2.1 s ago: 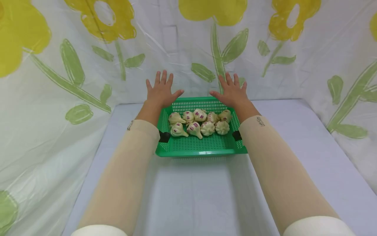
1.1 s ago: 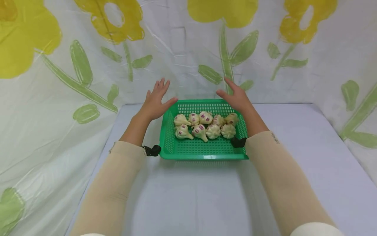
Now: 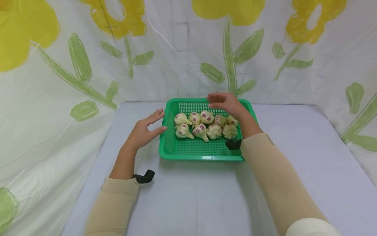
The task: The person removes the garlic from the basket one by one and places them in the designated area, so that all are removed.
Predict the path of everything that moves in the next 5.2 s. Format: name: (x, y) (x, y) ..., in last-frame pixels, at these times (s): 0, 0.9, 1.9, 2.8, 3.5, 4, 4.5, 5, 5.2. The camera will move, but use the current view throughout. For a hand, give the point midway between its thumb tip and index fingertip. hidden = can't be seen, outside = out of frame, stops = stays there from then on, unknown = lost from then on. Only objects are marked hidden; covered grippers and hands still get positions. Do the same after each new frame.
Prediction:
white garlic bulb with purple marks: (207, 117) (207, 117) (207, 119) (206, 113) (208, 109) (208, 104) (219, 90) (230, 81) (237, 80)
left hand: (163, 121) (164, 127) stops
right hand: (206, 100) (204, 111) (203, 119) (201, 113) (203, 109) (204, 103) (215, 88) (227, 79) (233, 79)

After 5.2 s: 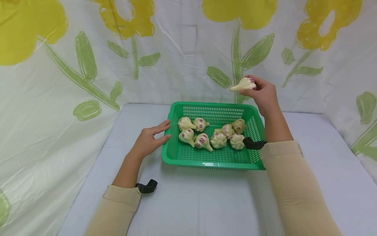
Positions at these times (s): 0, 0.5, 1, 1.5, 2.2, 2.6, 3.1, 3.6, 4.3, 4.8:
white garlic bulb with purple marks: (245, 84) (276, 85) (290, 106) (281, 125) (279, 126) stops
right hand: (241, 83) (271, 84) (286, 105) (278, 122) (276, 123) (275, 124) (275, 124) (275, 124) (275, 124) (279, 121)

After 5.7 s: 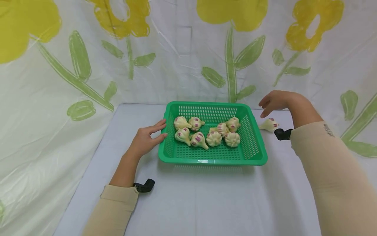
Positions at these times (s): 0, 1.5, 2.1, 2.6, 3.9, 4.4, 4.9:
cream garlic bulb with purple marks: (233, 125) (230, 126) (229, 127) (228, 127) (224, 121) (221, 117) (220, 113)
right hand: (256, 112) (225, 126) (224, 127) (224, 126) (221, 120) (219, 115) (219, 112)

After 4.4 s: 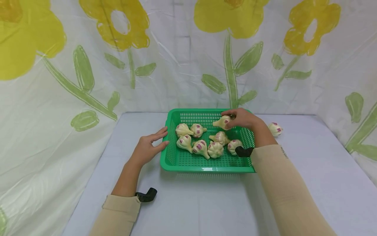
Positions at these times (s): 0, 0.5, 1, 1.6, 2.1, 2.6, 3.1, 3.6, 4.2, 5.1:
cream garlic bulb with purple marks: (223, 123) (222, 119) (222, 115) (224, 110) (227, 106) (240, 100) (270, 98) (292, 107) (296, 123) (291, 128)
right hand: (220, 121) (220, 117) (221, 114) (223, 108) (226, 104) (239, 97) (269, 95) (289, 103) (294, 119) (288, 125)

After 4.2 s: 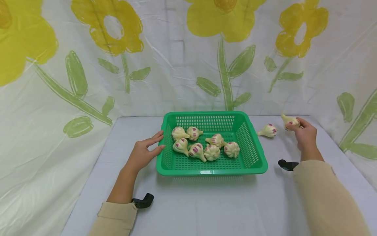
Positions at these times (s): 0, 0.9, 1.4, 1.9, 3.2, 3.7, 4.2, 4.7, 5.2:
cream garlic bulb with purple marks: (290, 123) (285, 128) (284, 128) (281, 127) stops
right hand: (288, 119) (283, 125) stops

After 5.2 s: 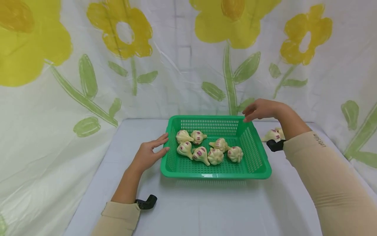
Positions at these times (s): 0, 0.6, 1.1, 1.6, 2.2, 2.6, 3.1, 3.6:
right hand: (240, 118) (217, 132) (218, 138) (217, 140) (216, 143) stops

